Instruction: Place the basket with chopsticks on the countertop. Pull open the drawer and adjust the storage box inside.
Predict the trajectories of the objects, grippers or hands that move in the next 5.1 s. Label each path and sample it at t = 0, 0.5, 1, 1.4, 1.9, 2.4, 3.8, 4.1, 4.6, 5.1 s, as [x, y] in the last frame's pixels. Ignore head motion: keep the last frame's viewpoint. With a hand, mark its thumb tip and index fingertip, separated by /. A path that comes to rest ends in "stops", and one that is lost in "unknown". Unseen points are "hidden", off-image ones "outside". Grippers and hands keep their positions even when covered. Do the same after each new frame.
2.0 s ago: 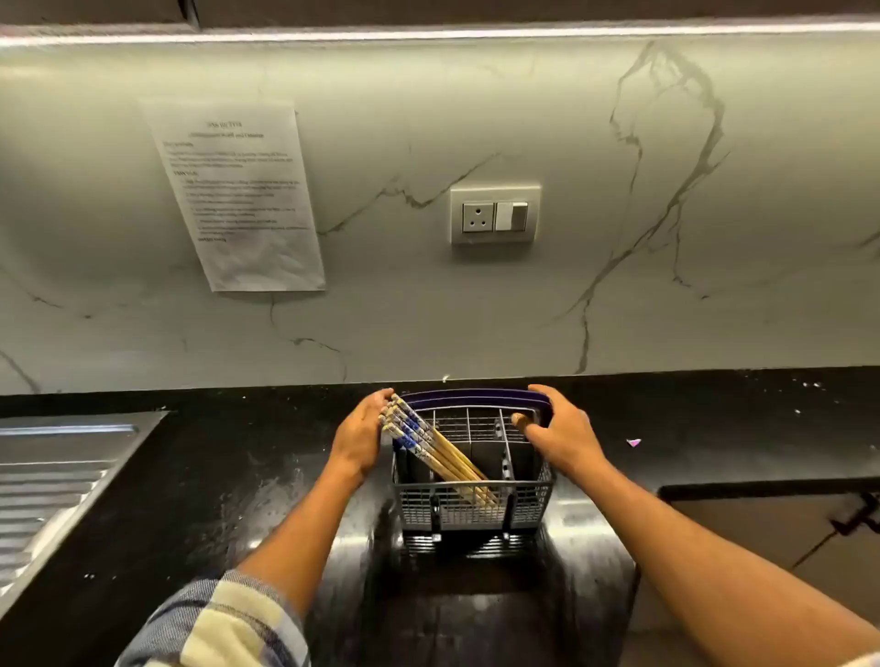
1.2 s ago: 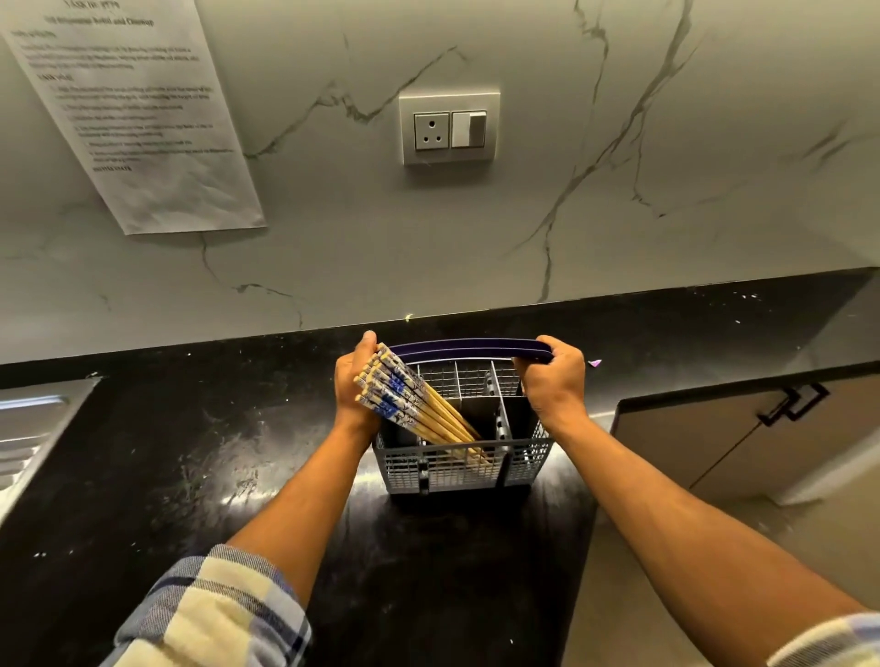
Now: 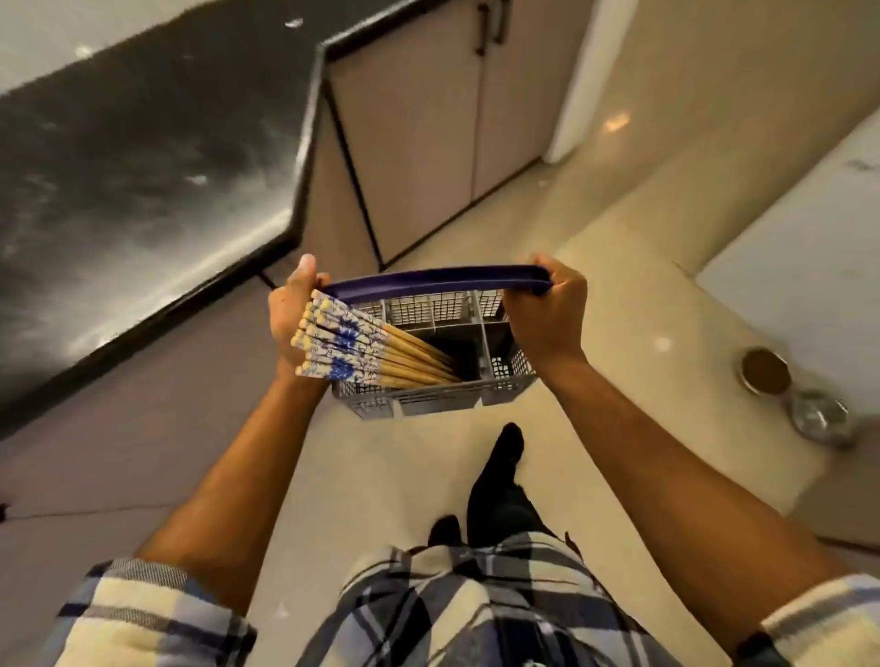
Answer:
grey cutlery basket with purple handle: [433, 347] outside hidden hidden hidden hidden hidden hidden hidden hidden
right hand: [509, 275]/[509, 292] outside unknown

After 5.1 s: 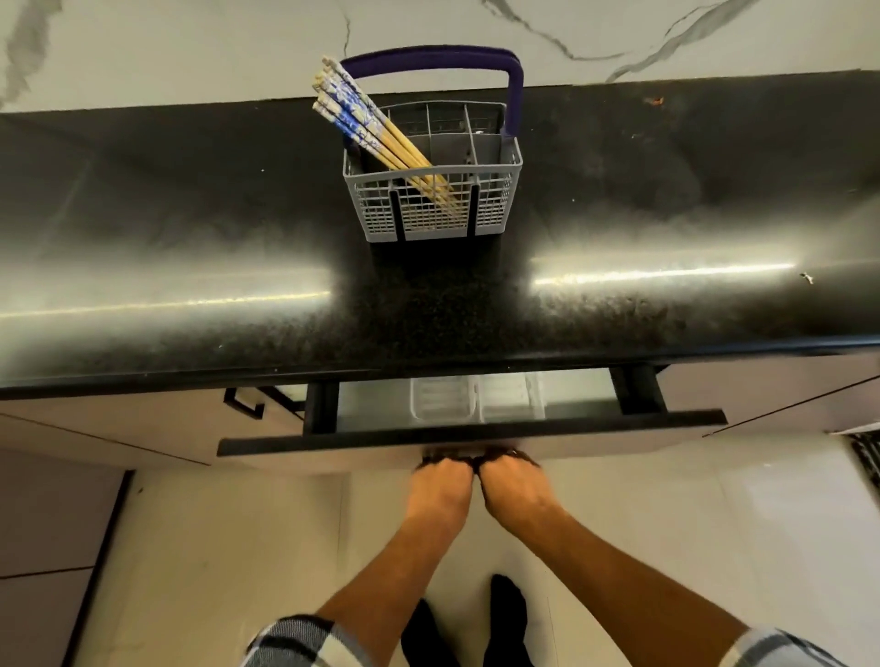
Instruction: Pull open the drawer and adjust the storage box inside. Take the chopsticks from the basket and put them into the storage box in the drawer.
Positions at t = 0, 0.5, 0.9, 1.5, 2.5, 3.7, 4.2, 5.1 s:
kitchen drawer with black handle: [474, 433] [487, 556] [496, 555] stops
white hinged plastic storage box: [477, 399] [477, 399] [477, 399] [483, 496] stops
pair of wooden chopsticks with blue-white tops: hidden hidden hidden hidden hidden outside [428, 8] [530, 441]
left hand: [458, 485]/[465, 475] [466, 634]/[470, 617] [415, 532]/[426, 528] [414, 525]/[424, 498] [323, 141]/[326, 129] outside outside [532, 358]/[541, 353]
right hand: [485, 487]/[473, 468] [501, 631]/[488, 604] [516, 616]/[504, 600] [556, 503]/[549, 484] [424, 92]/[419, 88] outside [450, 119]/[425, 120] [525, 440]/[514, 440]

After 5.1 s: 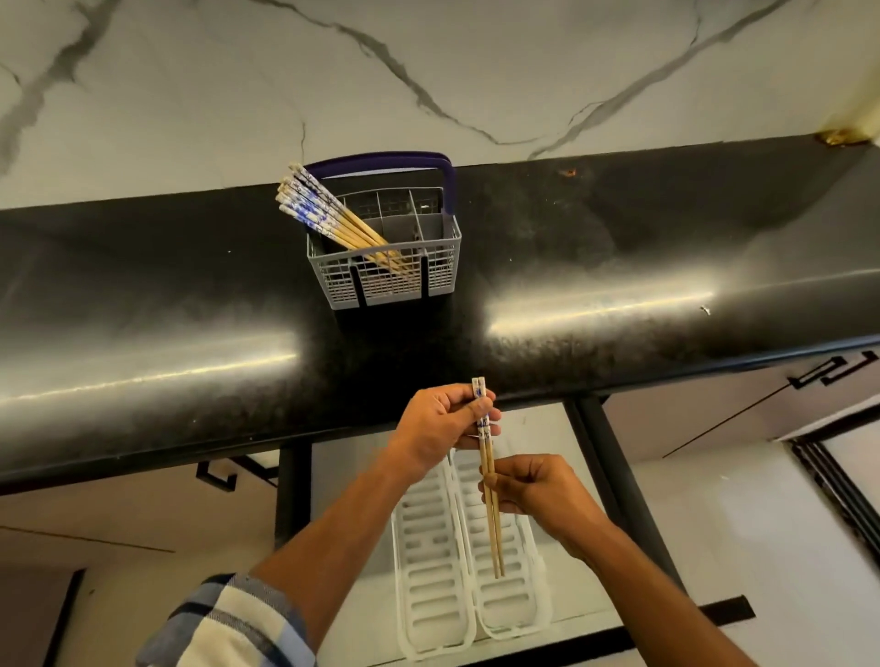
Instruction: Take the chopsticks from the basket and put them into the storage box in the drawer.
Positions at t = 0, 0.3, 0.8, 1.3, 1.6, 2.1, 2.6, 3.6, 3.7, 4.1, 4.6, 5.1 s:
pair of wooden chopsticks with blue-white tops: [490, 477] [489, 493] [482, 529] [474, 545] stops
pair of wooden chopsticks with blue-white tops: hidden hidden hidden hidden hidden hidden hidden hidden hidden hidden [303, 149] [360, 183]
left hand: [485, 403]/[493, 397] [483, 426]/[489, 421] [429, 468]/[431, 481] [409, 471]/[415, 479] [409, 469]/[414, 476] [399, 469]/[407, 476] [339, 416]/[351, 421] [288, 205]/[271, 190] [286, 205]/[272, 192] [283, 195]/[273, 184] [243, 76]/[233, 49] [309, 67]/[308, 41]
right hand: [488, 478]/[477, 479] [485, 491]/[475, 490] [476, 516]/[473, 523] [474, 530]/[475, 540] [477, 531]/[472, 540] [483, 534]/[477, 543] [448, 448]/[443, 447] [333, 234]/[331, 228] [335, 233]/[333, 227] [339, 224]/[336, 218] [344, 181]/[344, 158] [393, 242]/[384, 245]

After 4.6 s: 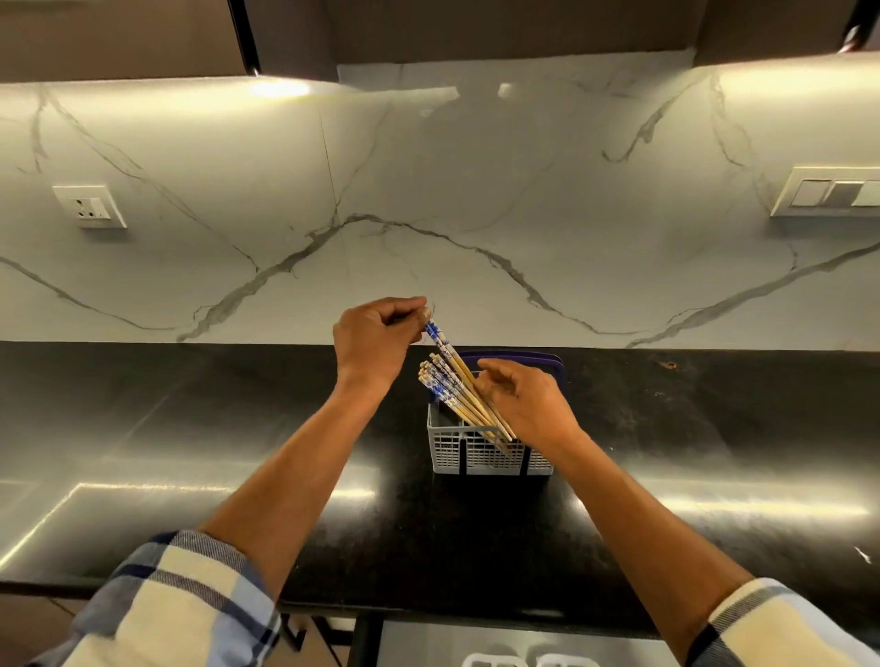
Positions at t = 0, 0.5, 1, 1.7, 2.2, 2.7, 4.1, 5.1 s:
pair of wooden chopsticks with blue-white tops: [469, 378] [511, 414] [582, 601] outside outside outside stops
left hand: [427, 313]/[427, 299] [477, 314]/[480, 301] [561, 492]/[561, 473] [586, 653]/[587, 637] [509, 638]/[516, 649] [489, 642]/[499, 655] [512, 524]/[522, 528] [431, 381]/[424, 373]
right hand: [479, 381]/[479, 360] [517, 442]/[507, 442] [586, 636]/[574, 640] outside outside outside [546, 618]/[545, 632] [483, 434]/[478, 435]

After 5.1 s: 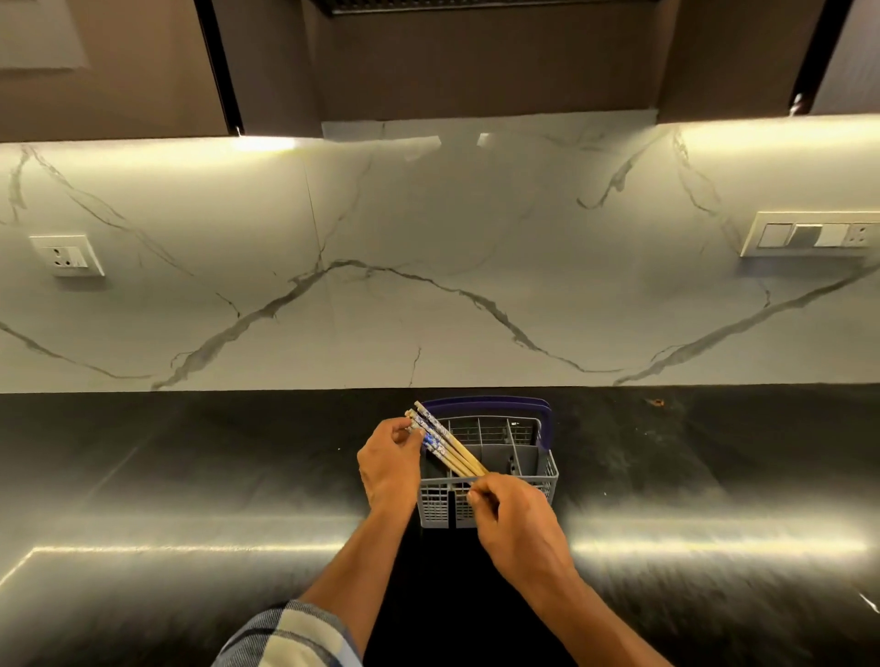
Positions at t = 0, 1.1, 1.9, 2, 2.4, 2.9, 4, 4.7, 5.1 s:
pair of wooden chopsticks with blue-white tops: hidden [464, 410] [519, 452] [536, 502] outside outside outside outside outside
left hand: [416, 431]/[410, 423] [400, 337]/[395, 325] [443, 292]/[446, 277] [466, 338]/[467, 324] [553, 596]/[559, 580] outside outside outside outside
right hand: [471, 490]/[467, 490] [499, 444]/[508, 415] [507, 488]/[496, 483] [524, 535]/[512, 531] outside outside outside outside outside

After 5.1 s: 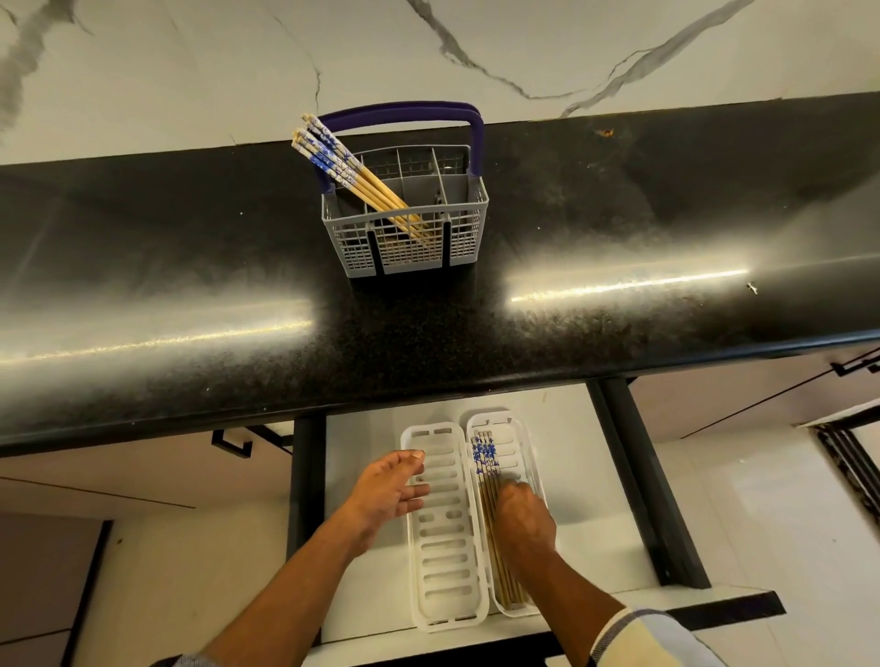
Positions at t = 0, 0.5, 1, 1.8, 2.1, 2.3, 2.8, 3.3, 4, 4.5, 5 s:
pair of wooden chopsticks with blue-white tops: hidden hidden hidden hidden hidden hidden [333, 169] [275, 68] [404, 61] [447, 153] [499, 342]
left hand: [421, 454]/[429, 458] [408, 465]/[415, 469] [400, 391]/[410, 384] [287, 135]/[277, 133] [304, 153]/[295, 146] [306, 155]/[298, 150] [311, 152]/[308, 144] outside outside outside [482, 205]/[490, 195]
right hand: [495, 496]/[500, 485] [498, 501]/[501, 492] [461, 446]/[467, 443] [338, 117]/[346, 109] [336, 157]/[336, 163] [333, 164]/[336, 169] [335, 168]/[339, 177] [339, 85]/[342, 68] [415, 129]/[407, 140] [456, 211]/[442, 221] [499, 327]/[487, 336]

